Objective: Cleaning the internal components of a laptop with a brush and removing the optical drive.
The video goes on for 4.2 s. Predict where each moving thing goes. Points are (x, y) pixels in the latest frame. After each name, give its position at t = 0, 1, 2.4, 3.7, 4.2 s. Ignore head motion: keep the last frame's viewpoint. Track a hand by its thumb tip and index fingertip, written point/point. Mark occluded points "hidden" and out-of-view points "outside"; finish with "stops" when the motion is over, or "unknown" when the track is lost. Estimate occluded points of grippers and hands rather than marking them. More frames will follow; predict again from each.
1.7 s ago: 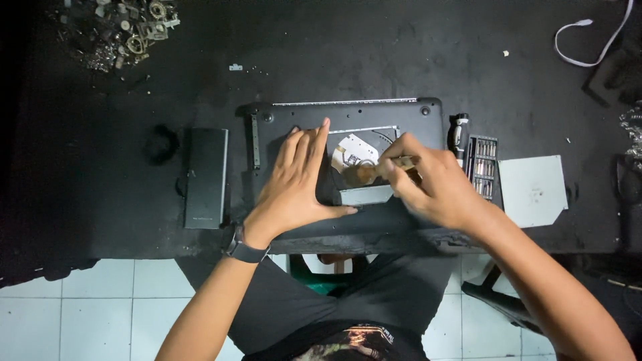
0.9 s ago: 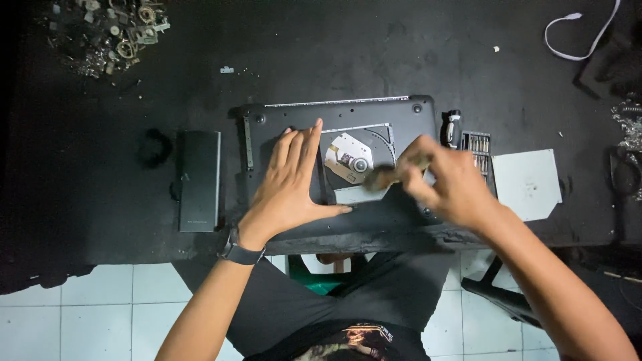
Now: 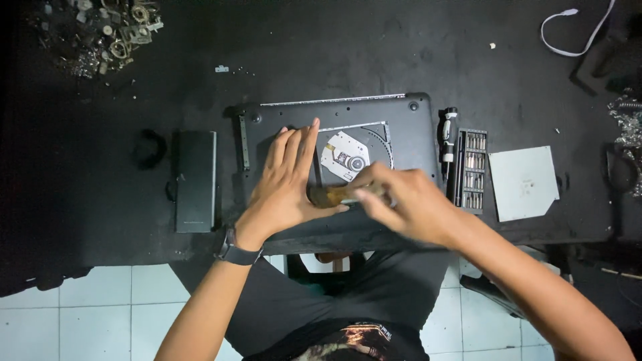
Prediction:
wooden-handled paintbrush: (351, 195) (402, 127) (480, 130) stops
left hand: (341, 211)/(315, 123) (340, 213)/(317, 123) (345, 193)/(325, 127) (344, 192)/(326, 128) (345, 195)/(326, 132)
right hand: (364, 190)/(361, 183) (411, 124)/(413, 118) (354, 189)/(375, 178) (362, 181)/(370, 163) (362, 181)/(364, 165)

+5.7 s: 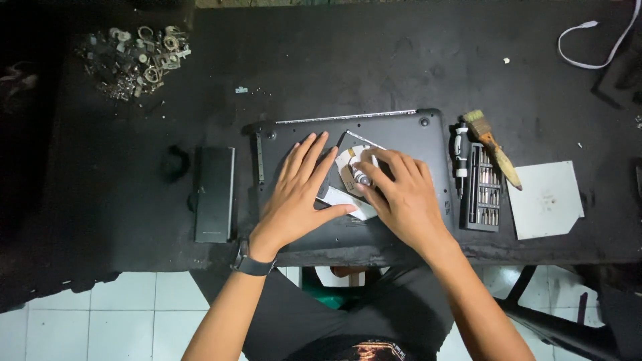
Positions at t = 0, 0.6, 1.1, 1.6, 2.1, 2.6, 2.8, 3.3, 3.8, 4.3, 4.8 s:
right hand: (361, 186)/(359, 170) (349, 186)/(349, 157) (347, 193)/(352, 165) (352, 194)/(354, 164) (355, 197)/(360, 170) (357, 203)/(362, 175) (353, 196)/(360, 169) (348, 188)/(351, 158) (352, 203)/(362, 175) (347, 192)/(355, 161) (347, 191)/(354, 159)

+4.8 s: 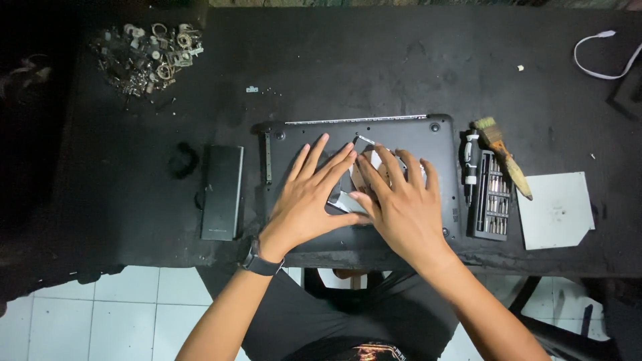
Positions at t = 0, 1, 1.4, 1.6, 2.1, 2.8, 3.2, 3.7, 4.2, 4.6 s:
right hand: (355, 193)/(364, 161) (355, 198)/(363, 162) (356, 200)/(364, 163) (360, 213)/(370, 177) (352, 195)/(364, 160) (360, 215)/(373, 181) (351, 197)/(364, 161) (352, 204)/(367, 170) (352, 199)/(365, 163) (359, 209)/(369, 175)

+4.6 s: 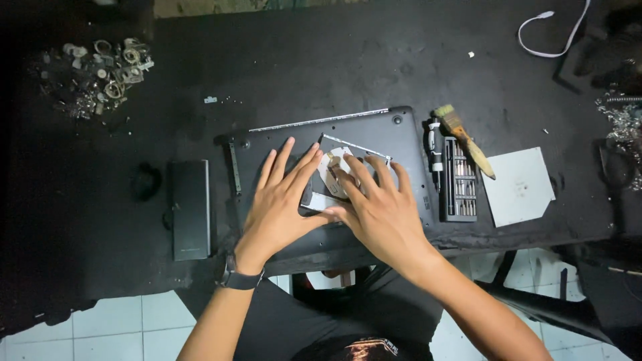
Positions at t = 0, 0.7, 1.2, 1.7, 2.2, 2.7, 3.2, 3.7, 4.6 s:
left hand: (339, 219)/(324, 154) (338, 219)/(324, 156) (338, 220)/(325, 156) (341, 219)/(324, 155) (336, 220)/(324, 156) (338, 220)/(323, 155) (339, 219)/(322, 153) (338, 220)/(322, 154) (328, 206)/(316, 154)
right hand: (333, 210)/(339, 175) (328, 201)/(332, 165) (328, 203)/(333, 166) (333, 214)/(340, 177) (326, 199)/(331, 161) (331, 208)/(335, 169) (327, 205)/(335, 170) (325, 201)/(331, 163) (406, 238)/(403, 216)

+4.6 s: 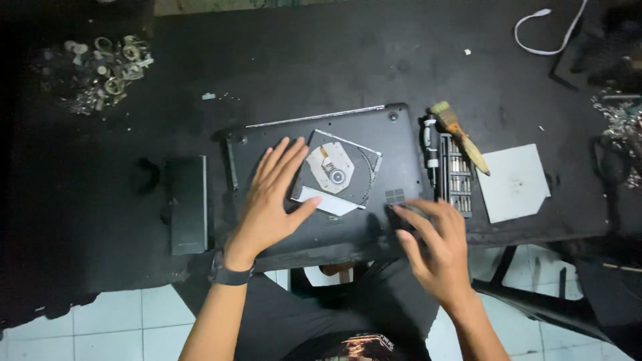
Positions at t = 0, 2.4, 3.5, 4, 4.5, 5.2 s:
optical drive: (336, 173) (330, 171) (330, 171) (333, 175) (308, 222) (353, 240)
silver metal drive cover: (514, 183) (507, 180) (559, 200) (406, 211) (380, 226) (348, 254)
right hand: (400, 231)/(397, 210) (504, 201)/(558, 189) (593, 227)/(594, 213) (417, 247)/(427, 212) (414, 245)/(418, 213) (386, 260)/(405, 211)

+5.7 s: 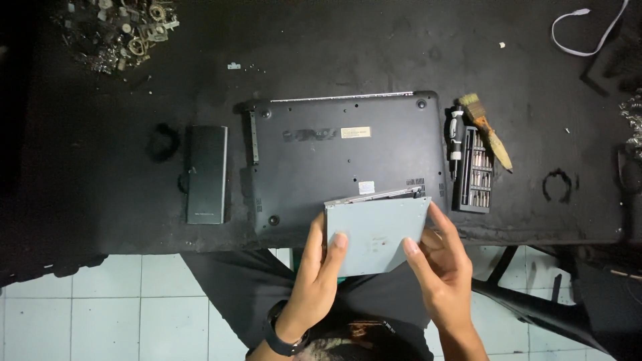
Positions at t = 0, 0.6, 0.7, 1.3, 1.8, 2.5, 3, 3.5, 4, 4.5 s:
optical drive: (374, 228) (378, 263) (380, 268) (379, 286) (373, 287) (371, 273) (370, 277) (370, 276) (372, 247) (382, 248)
silver metal drive cover: (375, 237) (382, 269) (382, 270) (384, 288) (377, 286) (372, 272) (371, 276) (371, 275) (374, 243) (384, 249)
left hand: (341, 235)/(347, 201) (336, 276)/(346, 252) (338, 277)/(353, 255) (354, 286)/(358, 275) (339, 278)/(357, 271) (353, 256)/(351, 249) (352, 257)/(354, 259) (352, 257)/(355, 258) (355, 261)/(347, 258) (352, 260)/(357, 249)
right hand: (409, 245)/(429, 201) (429, 258)/(424, 244) (430, 265)/(427, 252) (442, 290)/(427, 272) (420, 288)/(423, 272) (385, 289)/(385, 266) (375, 280)/(385, 272) (374, 282)/(384, 270) (407, 244)/(409, 243) (418, 249)/(411, 241)

